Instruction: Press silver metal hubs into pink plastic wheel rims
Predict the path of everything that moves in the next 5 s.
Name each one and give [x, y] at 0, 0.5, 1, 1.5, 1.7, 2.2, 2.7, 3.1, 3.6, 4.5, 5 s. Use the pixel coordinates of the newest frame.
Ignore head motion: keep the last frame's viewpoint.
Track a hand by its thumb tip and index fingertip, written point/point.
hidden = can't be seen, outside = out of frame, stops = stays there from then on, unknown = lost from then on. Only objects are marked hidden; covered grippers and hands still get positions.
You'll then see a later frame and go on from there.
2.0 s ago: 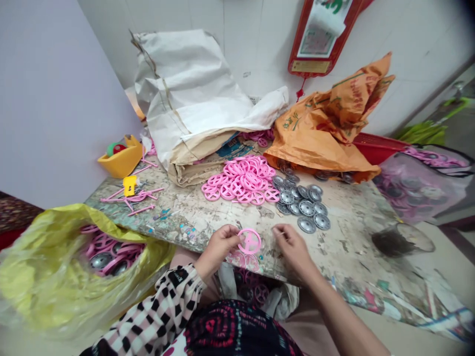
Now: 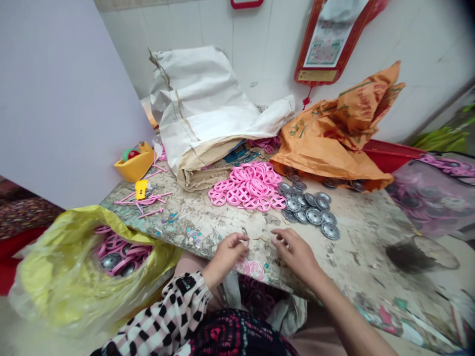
bunch of pink wheel rims: [268, 199] [267, 199] [258, 199] [261, 210] [267, 231] [278, 224] stops
pink wheel rim: hidden hidden hidden hidden hidden hidden [249, 224] [252, 238] [259, 244] [261, 293] hidden
silver metal hub: hidden hidden hidden hidden hidden [293, 210] [275, 242] [264, 236] [258, 255] [265, 298] hidden
left hand: [250, 243]/[248, 241] [248, 248]/[245, 244] [249, 252]/[247, 248] [249, 252]/[247, 248] [249, 251]/[247, 247] [249, 243]/[249, 239] [252, 225]/[245, 216] [251, 242]/[247, 229] [262, 249]/[254, 244] [255, 243]/[245, 231] [268, 252]/[266, 248]
right hand: [275, 240]/[271, 235] [256, 214]/[257, 202] [243, 198]/[248, 183] [249, 221]/[251, 209] [260, 217]/[258, 211] [293, 208]/[296, 204] [281, 239]/[285, 242] [271, 233]/[275, 234] [262, 249]/[261, 242] [269, 288]/[258, 281] [286, 247]/[283, 248]

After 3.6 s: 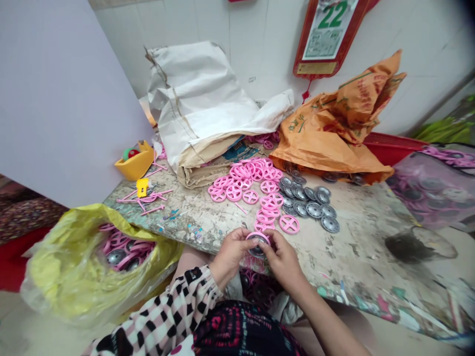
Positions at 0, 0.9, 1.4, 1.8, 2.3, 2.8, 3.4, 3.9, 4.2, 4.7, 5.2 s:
pink wheel rim: [258, 236] [261, 284] hidden hidden hidden hidden hidden hidden hidden hidden hidden
silver metal hub: [257, 247] [264, 288] hidden hidden hidden hidden hidden hidden hidden hidden hidden
pink wheel rim: [289, 223] [289, 223] [284, 227] [269, 246] [273, 244] [267, 250] [266, 287] hidden hidden hidden hidden
silver metal hub: [330, 224] [330, 224] [330, 224] [328, 221] [290, 236] [267, 257] [268, 290] hidden hidden hidden hidden
pink wheel rim: hidden hidden hidden hidden hidden hidden hidden hidden [261, 228] [265, 232] [268, 240]
silver metal hub: hidden hidden hidden hidden hidden hidden hidden [330, 213] [325, 211] [306, 227] [268, 250]
left hand: [261, 241]/[253, 237] [253, 236]/[244, 225] [266, 244]/[265, 241] [265, 244]/[262, 242] [266, 242]/[267, 240] [270, 250]/[264, 248] [269, 261]/[267, 254] [262, 249]/[262, 245] [255, 235]/[262, 229] [262, 238]/[259, 238] [269, 244]/[263, 243]
right hand: [261, 241]/[260, 235] [268, 279]/[257, 272] [285, 239]/[282, 240] [320, 221]/[325, 217] [296, 234]/[298, 232] [269, 252]/[269, 243] [270, 283]/[263, 277] [312, 218]/[309, 212] [310, 216]/[312, 207] [308, 225]/[310, 221] [270, 247]/[273, 233]

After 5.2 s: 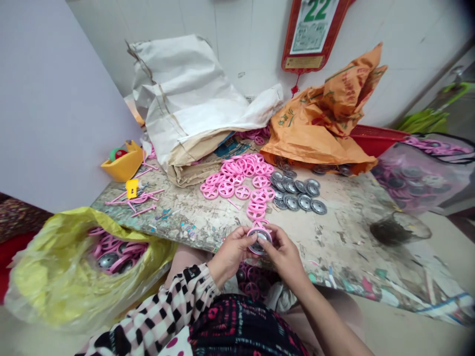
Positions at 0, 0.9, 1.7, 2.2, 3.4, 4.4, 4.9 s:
pink wheel rim: [262, 224] [264, 228] [256, 232] [261, 234] hidden hidden hidden
silver metal hub: [292, 202] [292, 202] [288, 223] [259, 242] hidden hidden hidden
pink wheel rim: hidden hidden [256, 208] [256, 208] [255, 207] [261, 239] [262, 242]
silver metal hub: hidden hidden hidden [285, 217] [292, 231] [261, 245] [263, 249]
left hand: [260, 237]/[255, 237] [259, 239]/[261, 236] [249, 229]/[248, 229] [262, 237]/[255, 236] [251, 213]/[255, 207] [255, 253]/[255, 241] [258, 254]/[256, 246]
right hand: [261, 240]/[264, 227] [296, 212]/[293, 208] [289, 221]/[292, 216] [263, 238]/[265, 228] [300, 227]/[296, 221] [263, 245]/[262, 234] [264, 247]/[262, 243]

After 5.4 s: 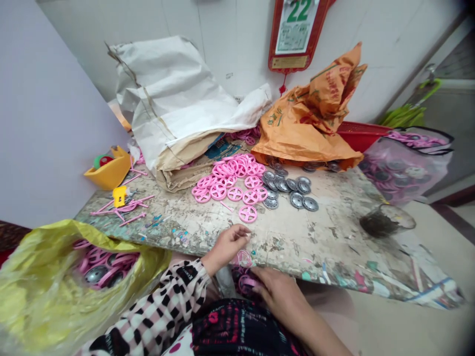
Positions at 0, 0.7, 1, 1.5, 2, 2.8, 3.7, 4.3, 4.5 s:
pink wheel rim: [248, 214] [251, 216] [257, 226] [262, 238] [258, 248] hidden hidden hidden hidden
silver metal hub: [310, 204] [309, 203] [300, 218] [261, 247] [258, 257] hidden hidden hidden hidden
pink wheel rim: hidden hidden hidden [249, 198] [249, 198] [248, 197] [243, 232] [249, 244] [256, 251]
silver metal hub: [297, 200] [297, 200] [297, 200] [297, 200] [297, 200] [297, 200] [298, 207] [250, 253] [255, 259]
left hand: [248, 237]/[249, 233] [246, 224]/[246, 224] [250, 227]/[245, 227] [263, 241]/[256, 238] [261, 260]/[255, 246] [235, 240]/[236, 236] [239, 235]/[238, 233] [253, 245]/[249, 244] [260, 251]/[256, 251]
right hand: [259, 285]/[249, 272] [310, 205]/[311, 197] [304, 216]/[306, 211] [266, 243]/[267, 231] [261, 252]/[258, 244] [250, 205]/[250, 205] [298, 205]/[303, 203] [255, 245]/[255, 238] [259, 252]/[258, 248]

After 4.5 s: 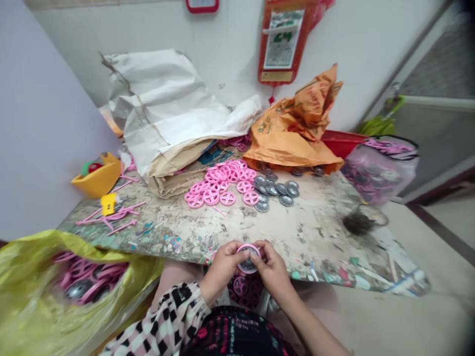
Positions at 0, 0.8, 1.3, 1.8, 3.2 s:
pink wheel rim: [249, 252] [261, 255] [266, 279] [248, 290] hidden
silver metal hub: [248, 261] [255, 254] [260, 274] [250, 289] hidden
pink wheel rim: [227, 199] [227, 199] [227, 199] [227, 199] [238, 233]
silver metal hub: [261, 206] [261, 206] [261, 206] [261, 206] [271, 214]
left hand: [253, 253]/[249, 254] [259, 248]/[254, 244] [264, 270]/[257, 261] [240, 259]/[244, 255] [241, 233]/[238, 225]
right hand: [251, 255]/[251, 251] [324, 255]/[342, 242] [275, 278]/[270, 263] [257, 293]/[256, 276] [271, 214]/[270, 211]

